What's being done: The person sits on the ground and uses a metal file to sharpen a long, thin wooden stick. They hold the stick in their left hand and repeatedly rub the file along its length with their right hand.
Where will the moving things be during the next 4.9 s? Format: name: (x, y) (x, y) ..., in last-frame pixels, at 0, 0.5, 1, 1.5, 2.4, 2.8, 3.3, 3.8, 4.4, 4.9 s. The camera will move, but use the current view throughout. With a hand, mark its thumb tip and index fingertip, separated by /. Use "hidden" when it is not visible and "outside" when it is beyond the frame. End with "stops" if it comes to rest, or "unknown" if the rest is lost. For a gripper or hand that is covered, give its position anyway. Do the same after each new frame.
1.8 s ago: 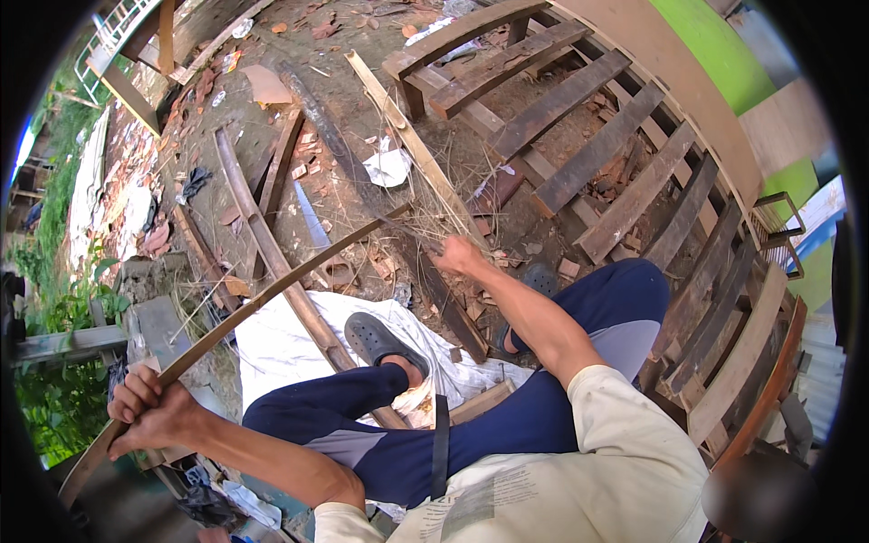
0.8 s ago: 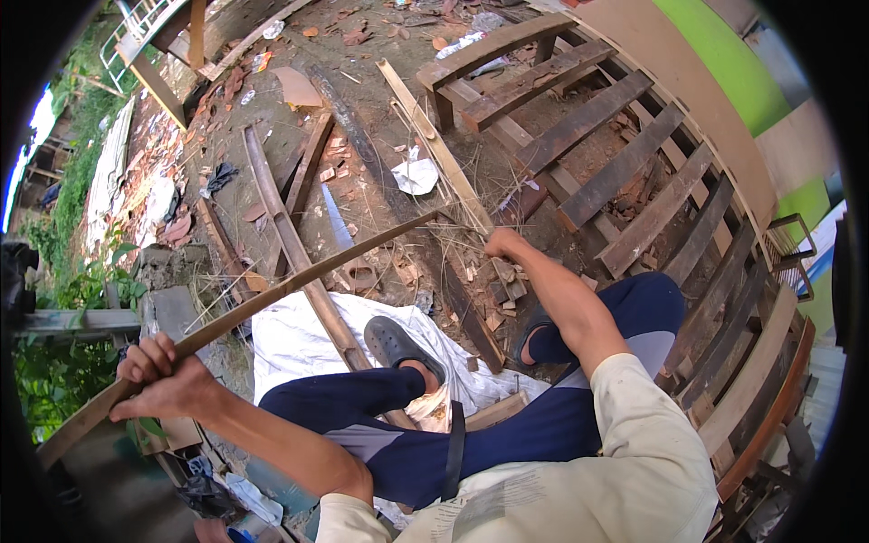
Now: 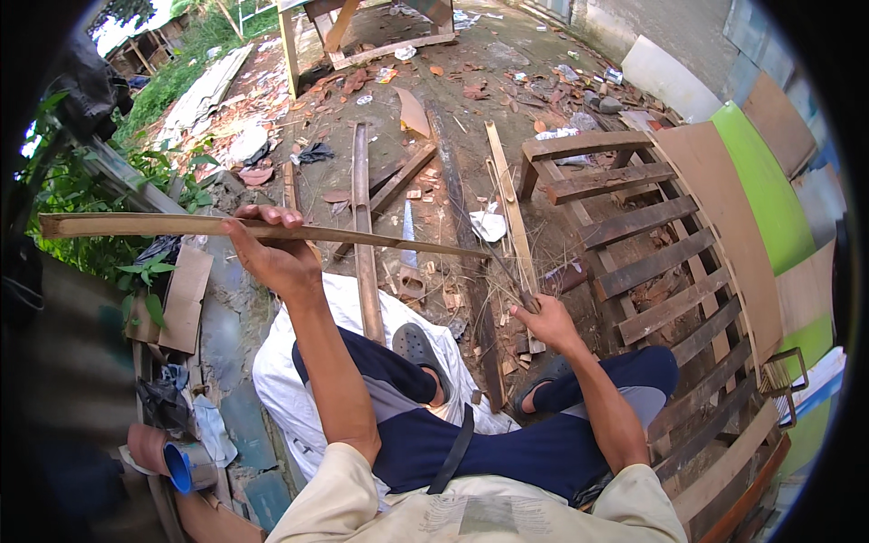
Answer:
long thin bamboo strip: (306, 233) (293, 233) (289, 199) (319, 177) (434, 160) (458, 206) (476, 230) (463, 235) (445, 247) (430, 238)
machete with dark metal blade: (506, 271) (495, 265) (474, 239) (486, 215) (555, 189) (521, 216) (491, 220) (498, 206) (437, 248) (477, 225)
left hand: (219, 227)/(251, 207) (208, 231)/(234, 186) (224, 190)/(264, 173) (234, 170)/(308, 167) (426, 149)/(418, 135) (447, 208)/(437, 189) (472, 241)/(452, 222) (393, 302)/(413, 285) (390, 349)/(387, 310) (367, 346)/(373, 308)
right hand: (514, 309)/(532, 316) (500, 302)/(514, 303) (486, 285)/(505, 289) (486, 266)/(504, 269) (538, 241)/(542, 249) (507, 258)/(514, 265) (472, 248)/(472, 252) (459, 245)/(466, 246) (477, 279)/(490, 283) (504, 261)/(505, 256)

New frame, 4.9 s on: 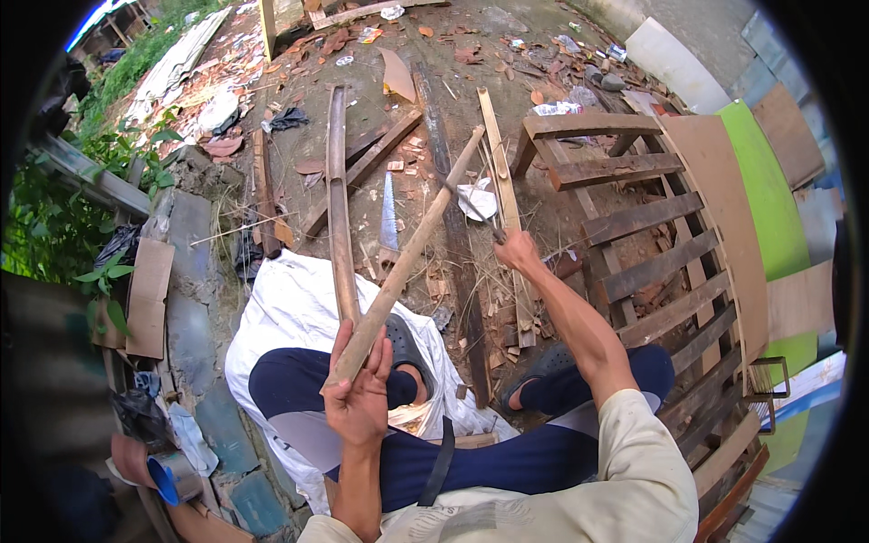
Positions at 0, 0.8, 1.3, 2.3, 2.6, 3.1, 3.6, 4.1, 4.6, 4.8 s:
long thin bamboo strip: (420, 239) (441, 194) (452, 202) (462, 200) (461, 201) (461, 210) (461, 215) stops
machete with dark metal blade: (470, 206) (432, 253) (405, 296) (418, 288) (418, 304) (409, 322) (400, 332) (400, 328) (396, 334) (398, 336)
left hand: (346, 377)/(350, 323) (359, 275)/(391, 230) (346, 304)/(411, 238) (405, 260)/(442, 246) (433, 249)/(456, 244) (443, 244)/(468, 242) (442, 247)/(472, 241) (440, 250)/(468, 243) stops
right hand: (498, 248)/(499, 242) (482, 320)/(502, 323) (482, 344)/(498, 338) (493, 334)/(511, 325) (492, 337)/(510, 327) (490, 347)/(505, 336) (485, 350)/(499, 338) (485, 347)/(500, 335) (482, 349)/(494, 339) (483, 349)/(495, 339)

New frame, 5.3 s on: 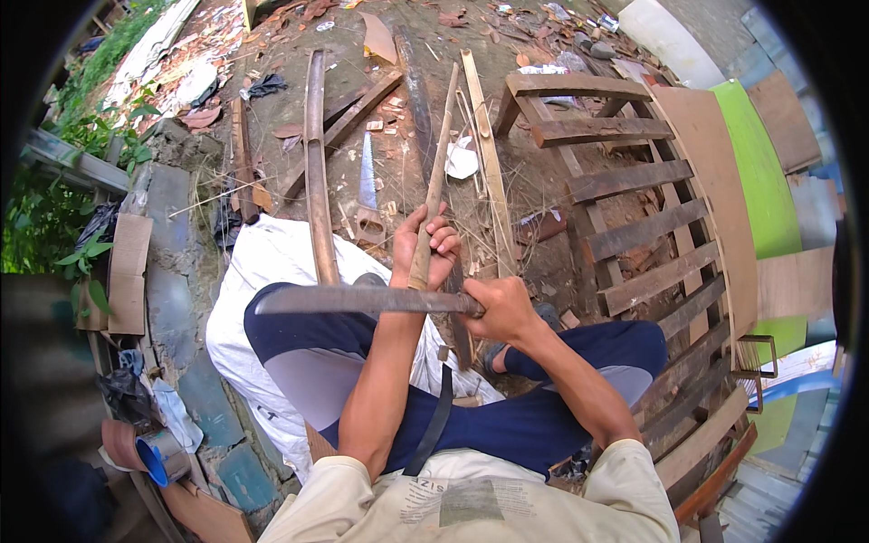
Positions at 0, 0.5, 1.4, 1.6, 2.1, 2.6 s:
long thin bamboo strip: (437, 174) (438, 170) (449, 184) (451, 187) (445, 202) (453, 203)
machete with dark metal blade: (369, 300) (373, 294) (486, 184) (502, 183) (451, 204) (481, 193)
left hand: (421, 205)/(441, 203) (426, 206)/(444, 207) (447, 245)/(453, 246) (451, 250)/(452, 250) (429, 234)/(446, 249) (453, 245)/(456, 252)
right hand: (463, 309)/(477, 297) (458, 310)/(473, 299) (498, 253)/(506, 250) (504, 249)/(508, 251) (469, 273)/(481, 269) (477, 260)/(482, 264)

